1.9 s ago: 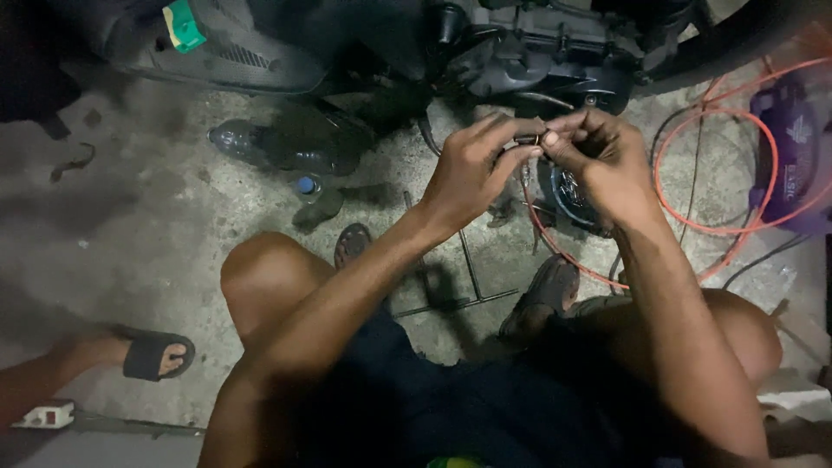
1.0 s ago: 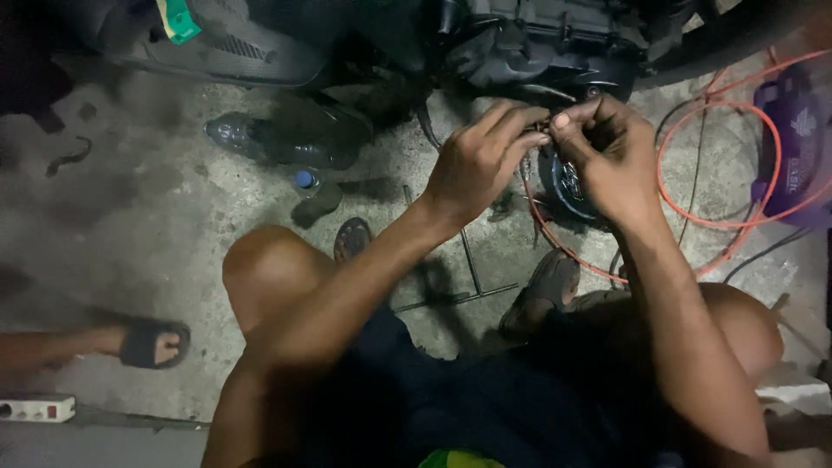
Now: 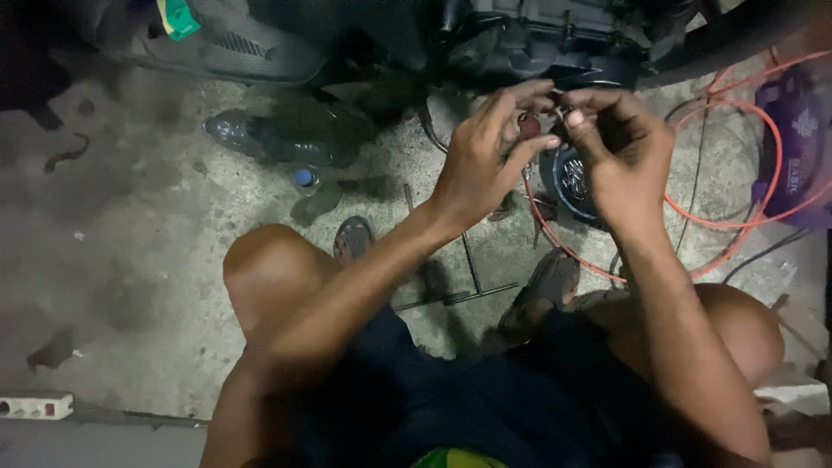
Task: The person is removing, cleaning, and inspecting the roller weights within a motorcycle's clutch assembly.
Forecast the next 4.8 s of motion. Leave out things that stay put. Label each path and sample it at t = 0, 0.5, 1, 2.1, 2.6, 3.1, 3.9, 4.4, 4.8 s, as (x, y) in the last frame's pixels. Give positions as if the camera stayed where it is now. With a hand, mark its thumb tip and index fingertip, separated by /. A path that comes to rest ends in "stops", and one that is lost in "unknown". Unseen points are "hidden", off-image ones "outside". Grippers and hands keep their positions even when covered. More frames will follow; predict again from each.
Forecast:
left hand: (549, 143)/(544, 85) (536, 128)/(546, 104) (540, 125)/(544, 98) (532, 128)/(540, 111) (520, 127)/(526, 123) (508, 123)/(540, 114) (515, 119)/(538, 104) (528, 125)/(541, 109) (528, 121)/(538, 110)
right hand: (571, 119)/(572, 101) (566, 122)/(566, 112) (563, 130)/(569, 108) (561, 125)/(554, 127) (545, 151)/(568, 105) (550, 140)/(547, 129) (552, 141)/(567, 110) (551, 143)/(558, 117) (566, 136)/(564, 113)

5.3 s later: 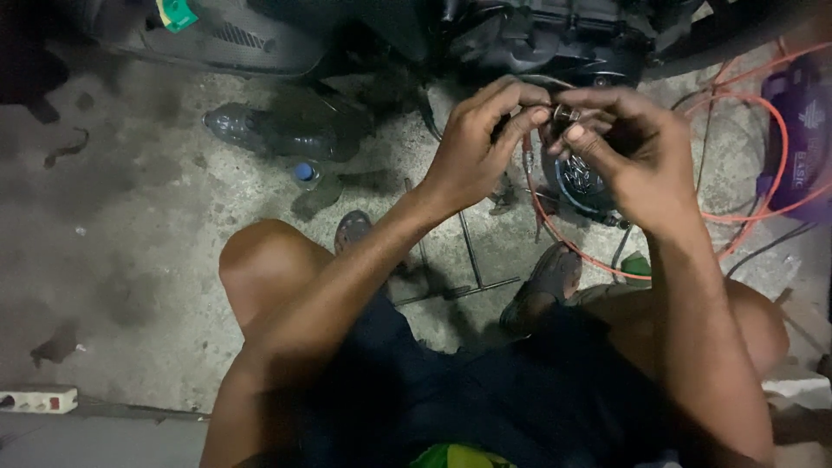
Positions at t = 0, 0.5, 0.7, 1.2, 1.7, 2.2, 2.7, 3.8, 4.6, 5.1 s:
small metal shaft with flanged collar: (560, 113) (560, 112) (565, 107) (560, 130) (561, 133) (546, 122) (547, 122) (551, 129) (541, 113) (535, 104)
dirty grey rag: hidden hidden (561, 131) (556, 142) (541, 156) (553, 153) (553, 159) (556, 158) (565, 125) (575, 115)
left hand: (542, 118)/(547, 106) (541, 118)/(547, 109) (543, 117)/(551, 101) (524, 140)/(532, 77) (517, 130)/(532, 80) (527, 125)/(545, 100) (545, 133)/(545, 95) (547, 148)/(546, 101) (535, 120)/(541, 92) (523, 118)/(531, 86)
right hand: (566, 136)/(565, 97) (575, 122)/(577, 90) (581, 116)/(583, 95) (575, 141)/(566, 127) (573, 134)/(566, 130) (565, 135)/(564, 117) (556, 135)/(560, 114) (569, 117)/(558, 107) (591, 106)/(591, 94) (595, 123)/(599, 103)

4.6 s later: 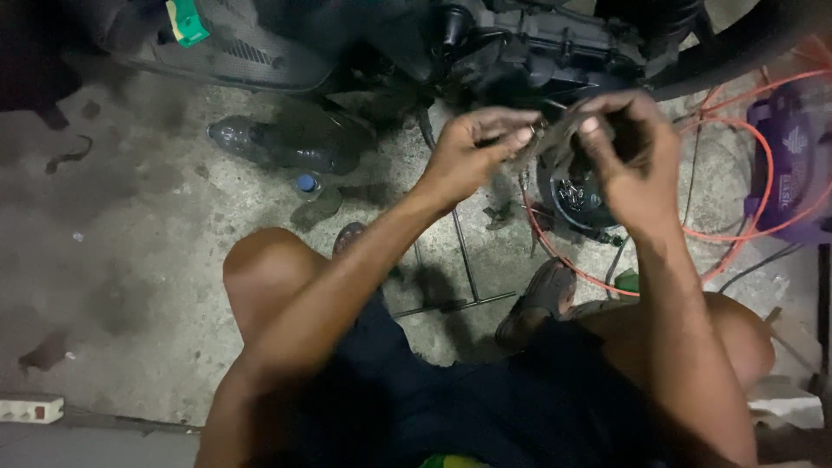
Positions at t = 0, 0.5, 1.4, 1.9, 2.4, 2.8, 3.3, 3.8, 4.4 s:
small metal shaft with flanged collar: (536, 129) (530, 121) (536, 153) (537, 142) (536, 137) (535, 134) (517, 137) (517, 137) (531, 138)
dirty grey rag: (558, 140) (568, 131) (555, 155) (564, 161) (562, 130) (538, 122) (530, 134) (530, 135) (539, 137)
left hand: (530, 135)/(535, 109) (519, 133)/(526, 104) (525, 153)/(549, 122) (526, 146)/(544, 134) (527, 149)/(534, 126) (529, 140)/(526, 125) (513, 145)/(509, 132) (519, 135)/(514, 129) (522, 139)/(523, 119)
right hand: (583, 123)/(583, 112) (587, 139)/(590, 120) (580, 148)/(567, 139) (582, 140)/(590, 137) (573, 130)/(587, 104) (551, 129)/(555, 120) (526, 146)/(524, 138) (527, 140)/(530, 131) (544, 145)/(532, 124)

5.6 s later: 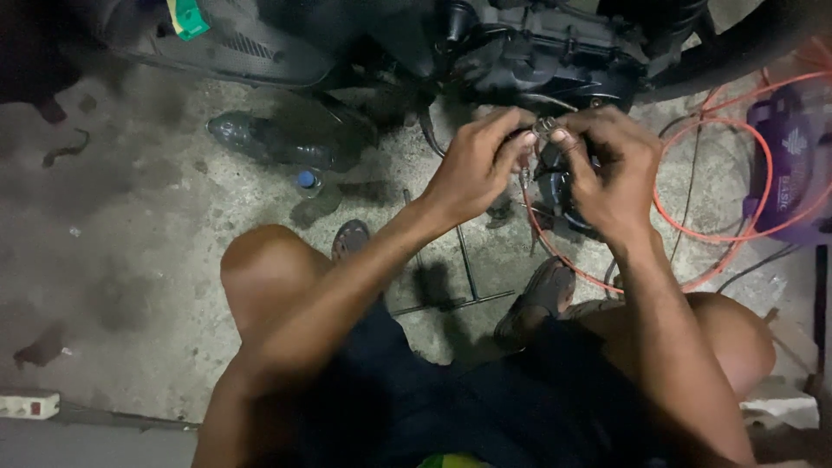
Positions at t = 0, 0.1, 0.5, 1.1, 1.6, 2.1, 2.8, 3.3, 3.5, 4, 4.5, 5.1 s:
dirty grey rag: (553, 142) (554, 145) (559, 133) (559, 126) (558, 129) (546, 130) (558, 147) (559, 137) (553, 133) (558, 144) (559, 146) (558, 152)
left hand: (532, 140)/(542, 130) (531, 138)/(539, 122) (536, 136)/(539, 121) (531, 143)/(533, 131) (530, 138)/(533, 119) (523, 142)/(534, 140) (539, 137)/(536, 127) (536, 127)/(530, 128) (528, 120)/(534, 130) (531, 119)/(537, 149) (536, 125)/(537, 134) (531, 131)/(536, 132)
right hand: (558, 128)/(556, 133) (557, 129)/(558, 136) (552, 138)/(557, 139) (559, 131)/(551, 128) (551, 144)/(552, 139) (545, 141)/(546, 140) (561, 134)/(565, 134) (553, 136)/(556, 134) (547, 131)/(555, 131) (547, 130)/(548, 120) (552, 132)/(558, 126) (553, 136)/(558, 130)

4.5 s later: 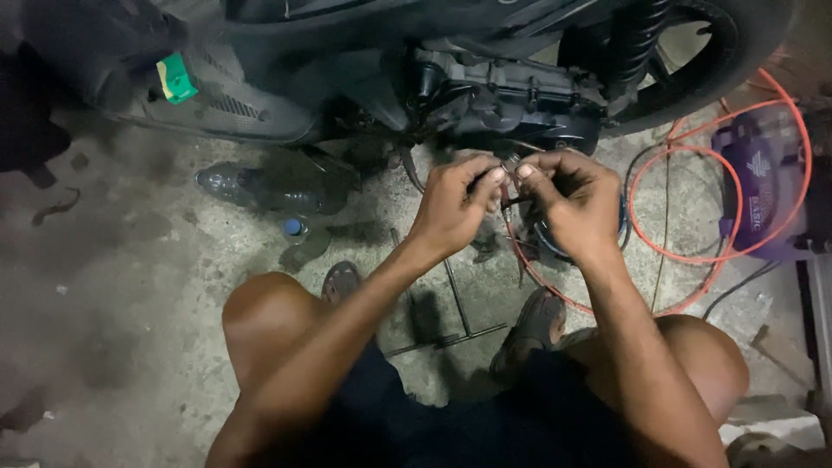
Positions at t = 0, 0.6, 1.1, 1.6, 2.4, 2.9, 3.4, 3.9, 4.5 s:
small metal shaft with flanged collar: (510, 166) (508, 171) (484, 139) (500, 162) (502, 175) (504, 162) (478, 141) (496, 157) (493, 163)
dirty grey rag: (525, 186) (525, 192) (533, 183) (533, 169) (522, 177) (527, 194) (535, 159) (498, 192) (499, 187)
left hand: (502, 170)/(504, 176) (498, 175)/(503, 175) (474, 152)/(483, 157) (489, 167)/(495, 161) (496, 180)/(501, 171) (510, 181)/(502, 161) (478, 150)/(484, 140) (499, 168)/(501, 168) (503, 169)/(502, 170)
right hand: (518, 174)/(522, 168) (518, 177)/(522, 172) (550, 184)/(555, 178) (547, 168)/(546, 168) (514, 188)/(517, 177) (516, 169)/(509, 171) (554, 161)/(556, 130) (503, 175)/(509, 138) (501, 170)/(498, 157)

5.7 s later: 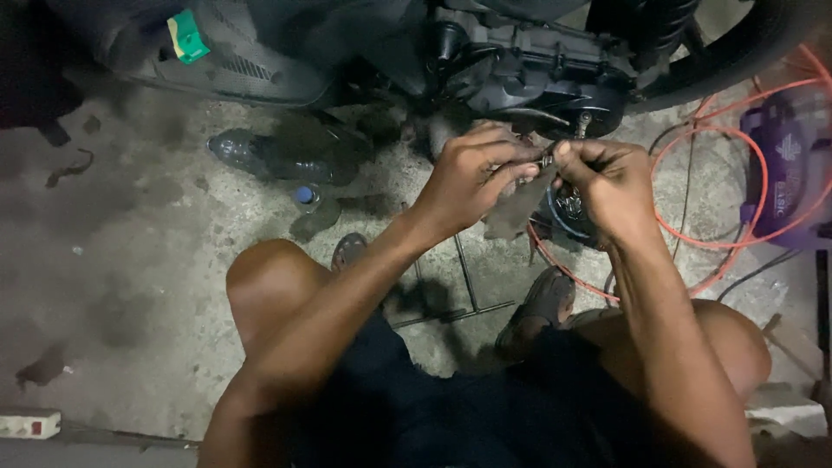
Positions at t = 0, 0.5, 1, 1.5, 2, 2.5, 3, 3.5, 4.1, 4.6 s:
small metal shaft with flanged collar: (545, 161) (508, 162) (473, 205) (519, 166) (517, 156) (518, 153) (515, 162) (506, 149) (519, 162) (509, 164)
dirty grey rag: (516, 208) (504, 209) (494, 209) (509, 195) (516, 178) (532, 152) (528, 173) (537, 162) (542, 209) (532, 185)
left hand: (533, 166)/(535, 160) (622, 202)/(649, 153) (741, 287)/(762, 228) (503, 170)/(516, 149) (508, 157)/(520, 138) (505, 153)/(517, 144) (503, 166)/(511, 159) (502, 152)/(505, 139) (510, 163)/(518, 135) (513, 166)/(518, 127)
right hand: (562, 147)/(553, 165) (578, 162)/(618, 126) (480, 203)/(487, 191) (528, 175)/(534, 160) (537, 168)/(536, 151) (525, 161)/(534, 145) (529, 153)/(522, 158) (537, 155)/(542, 141) (542, 155)/(531, 160) (514, 176)/(524, 158)

